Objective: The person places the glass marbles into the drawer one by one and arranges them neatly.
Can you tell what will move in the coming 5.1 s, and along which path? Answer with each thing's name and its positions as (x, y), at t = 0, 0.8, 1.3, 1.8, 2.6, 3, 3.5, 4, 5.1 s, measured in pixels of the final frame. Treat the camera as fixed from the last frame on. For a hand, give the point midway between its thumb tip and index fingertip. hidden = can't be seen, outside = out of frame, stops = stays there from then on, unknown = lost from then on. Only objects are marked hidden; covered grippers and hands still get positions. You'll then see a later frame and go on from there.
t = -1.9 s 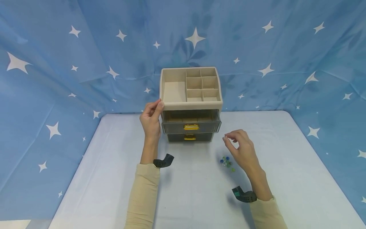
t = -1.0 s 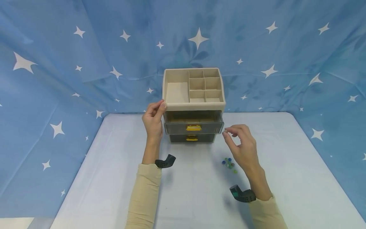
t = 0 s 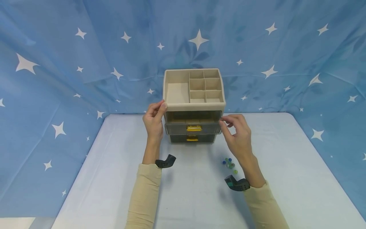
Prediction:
right hand: (224, 120) (224, 121) (227, 124) (232, 126) (238, 129) (236, 133) (233, 140) (231, 146) (230, 156)

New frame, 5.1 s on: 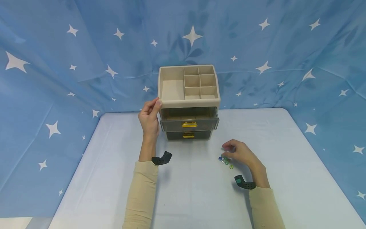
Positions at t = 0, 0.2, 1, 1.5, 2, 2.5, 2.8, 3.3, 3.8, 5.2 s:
pale green glass marble: (222, 155) (222, 155) (220, 151) (220, 151) (219, 150) (219, 150) (220, 147) (220, 143) (221, 139) (225, 129)
right hand: (226, 152) (226, 151) (224, 150) (223, 150) (223, 150) (223, 149) (224, 147) (224, 144) (225, 141) (229, 131)

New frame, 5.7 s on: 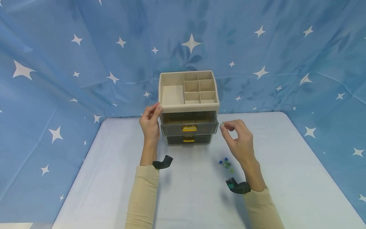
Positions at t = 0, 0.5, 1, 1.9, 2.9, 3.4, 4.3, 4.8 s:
pale green glass marble: (222, 125) (217, 120) (216, 120) hidden hidden hidden hidden hidden
right hand: (226, 127) (221, 122) (219, 121) unknown

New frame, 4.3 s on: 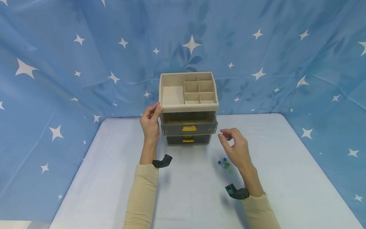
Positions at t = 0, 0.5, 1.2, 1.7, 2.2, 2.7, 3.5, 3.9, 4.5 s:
right hand: (223, 134) (224, 134) (225, 136) (225, 137) (224, 139) (224, 141) (225, 148) (226, 150) (227, 156)

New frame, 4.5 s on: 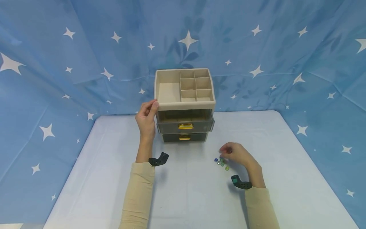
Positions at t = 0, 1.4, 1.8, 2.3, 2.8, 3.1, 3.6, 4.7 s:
blue glass marble: (221, 156) (222, 155) (222, 155) (221, 154) (221, 150) (221, 147) (221, 144) (220, 137)
right hand: (224, 154) (224, 156) (225, 156) (224, 154) (224, 150) (225, 148) (224, 144) (225, 138)

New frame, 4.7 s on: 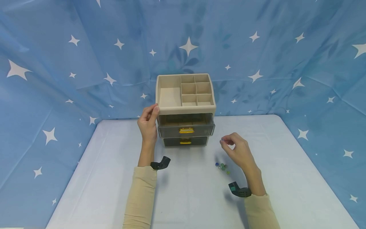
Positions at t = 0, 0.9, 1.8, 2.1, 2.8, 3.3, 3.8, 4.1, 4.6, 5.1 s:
blue glass marble: (221, 141) (221, 136) (215, 129) (213, 126) (211, 122) (211, 122) hidden hidden hidden hidden
right hand: (225, 142) (224, 138) (217, 131) (217, 128) (214, 123) (214, 123) (214, 123) (215, 124) (217, 125) (221, 130)

